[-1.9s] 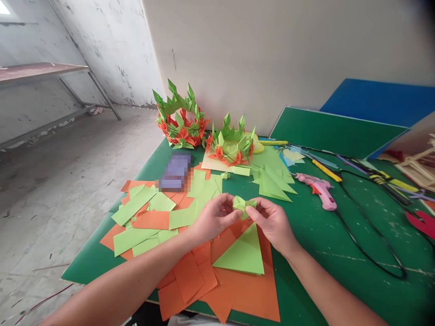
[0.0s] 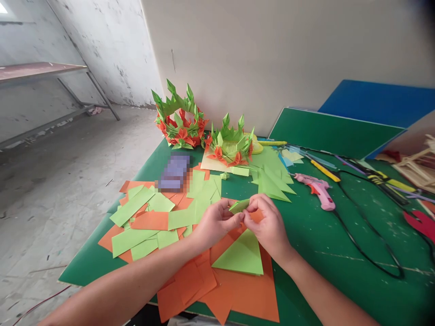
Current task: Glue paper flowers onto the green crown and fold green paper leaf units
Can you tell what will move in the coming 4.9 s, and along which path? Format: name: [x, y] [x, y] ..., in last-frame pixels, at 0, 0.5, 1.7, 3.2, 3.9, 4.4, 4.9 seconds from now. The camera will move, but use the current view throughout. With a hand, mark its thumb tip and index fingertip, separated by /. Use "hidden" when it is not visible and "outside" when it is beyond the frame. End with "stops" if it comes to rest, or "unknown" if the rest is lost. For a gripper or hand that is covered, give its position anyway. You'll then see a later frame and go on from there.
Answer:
small folded green paper unit: [239, 206] [237, 206] [241, 211] [238, 212] [236, 217] [237, 221] [241, 222]
left hand: [248, 214]/[242, 211] [245, 212]/[241, 212] [242, 208]/[234, 215] [239, 214]/[233, 217] [237, 221]/[229, 222] [242, 214]/[234, 217] [247, 218]/[238, 218]
right hand: [246, 211]/[252, 216] [246, 211]/[253, 217] [243, 207]/[244, 206] [241, 212]/[243, 207] [239, 214]/[239, 217] [242, 216]/[238, 217] [250, 217]/[242, 219]

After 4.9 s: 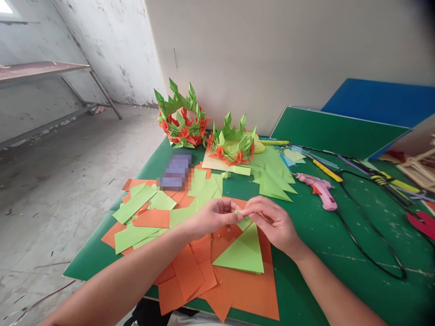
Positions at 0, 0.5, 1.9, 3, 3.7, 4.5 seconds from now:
small folded green paper unit: [243, 220] [245, 217] [248, 221] [247, 219] [243, 212] [237, 200]
left hand: [248, 216]/[240, 216] [246, 213]/[236, 209] [246, 219]/[247, 215] [243, 216]/[241, 216] [245, 209]/[238, 210] [235, 198]/[233, 198]
right hand: [251, 215]/[243, 217] [246, 212]/[242, 210] [251, 218]/[251, 220] [252, 216]/[251, 217] [245, 210]/[248, 211] [252, 199]/[248, 208]

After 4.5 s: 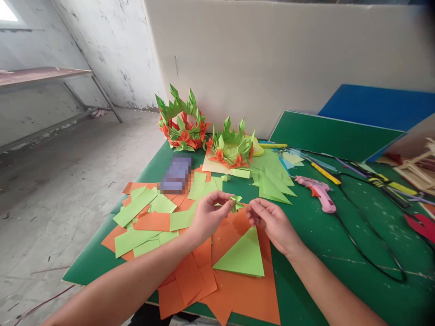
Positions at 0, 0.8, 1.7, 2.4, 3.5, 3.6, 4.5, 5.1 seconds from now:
small folded green paper unit: [237, 203] [241, 208] [234, 219] [238, 215] [243, 212] [242, 213] [241, 234] [239, 223]
left hand: [235, 201]/[233, 201] [237, 208]/[241, 206] [243, 208]/[232, 213] [241, 205]/[238, 217] [246, 210]/[249, 219] [244, 207]/[241, 225] [249, 227]/[243, 236] [245, 214]/[242, 225]
right hand: [251, 202]/[248, 211] [247, 207]/[247, 211] [243, 223]/[237, 223] [245, 216]/[242, 221] [248, 213]/[248, 219] [249, 214]/[248, 221] [248, 231]/[249, 240] [247, 221]/[243, 224]

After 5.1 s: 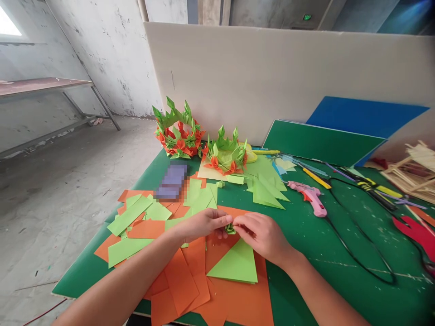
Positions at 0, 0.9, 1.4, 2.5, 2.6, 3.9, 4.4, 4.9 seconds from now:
small folded green paper unit: [230, 229] [216, 198] stops
creased green paper square: [237, 264] [232, 254] [235, 221] [224, 224] [224, 218] [237, 217] stops
left hand: [235, 220]/[233, 231] [210, 192]/[208, 184] [229, 214]/[223, 199] [223, 209]/[214, 201] [224, 212]/[217, 205] [233, 219]/[225, 220] [233, 219]/[231, 223] [235, 220]/[230, 226]
right hand: [237, 226]/[233, 229] [238, 242]/[232, 241] [246, 213]/[248, 208] [237, 228]/[226, 229] [233, 227]/[234, 230] [237, 216]/[234, 213] [241, 215]/[240, 210] [246, 217]/[245, 222]

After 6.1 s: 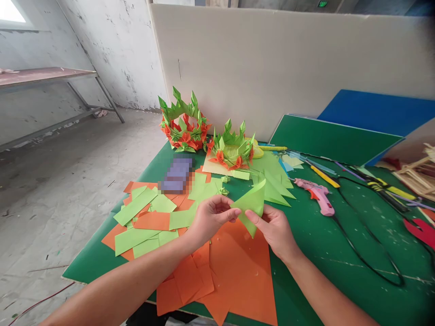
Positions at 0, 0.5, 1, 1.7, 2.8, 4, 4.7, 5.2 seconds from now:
creased green paper square: [250, 205] [251, 206] [251, 208] [247, 211] [239, 219] [255, 194] [251, 207] [252, 207]
left hand: [242, 210]/[232, 209] [242, 208]/[233, 210] [241, 208]/[234, 210] [230, 203]/[229, 206] [232, 208]/[232, 210] [229, 194]/[224, 206] [239, 206]/[226, 211] [240, 204]/[233, 213]
right hand: [247, 212]/[241, 209] [246, 212]/[242, 211] [248, 210]/[243, 209] [232, 219]/[233, 222] [244, 213]/[241, 212] [266, 195]/[266, 200] [255, 203]/[257, 208] [256, 202]/[254, 204]

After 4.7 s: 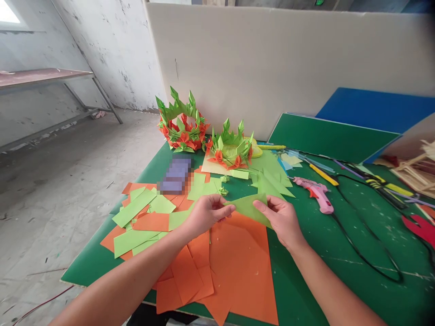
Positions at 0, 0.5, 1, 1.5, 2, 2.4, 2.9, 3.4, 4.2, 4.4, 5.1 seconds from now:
creased green paper square: [249, 206] [251, 207] [251, 207] [257, 202] [252, 204] [249, 207] [247, 205] [241, 210] [252, 219] [250, 220] [243, 219]
left hand: [238, 206]/[225, 211] [238, 204]/[232, 213] [233, 198]/[231, 210] [226, 189]/[226, 201] [233, 198]/[227, 206] [234, 196]/[232, 205] [230, 193]/[230, 202] [230, 196]/[228, 198] [228, 211]/[237, 209] [237, 206]/[236, 203] [238, 204]/[236, 204]
right hand: [254, 202]/[256, 208] [254, 201]/[253, 204] [255, 201]/[254, 205] [262, 197]/[261, 202] [257, 201]/[257, 205] [253, 206]/[256, 212] [262, 202]/[245, 200] [254, 217]/[250, 196] [264, 210]/[261, 207] [263, 212]/[259, 208] [248, 221]/[245, 209]

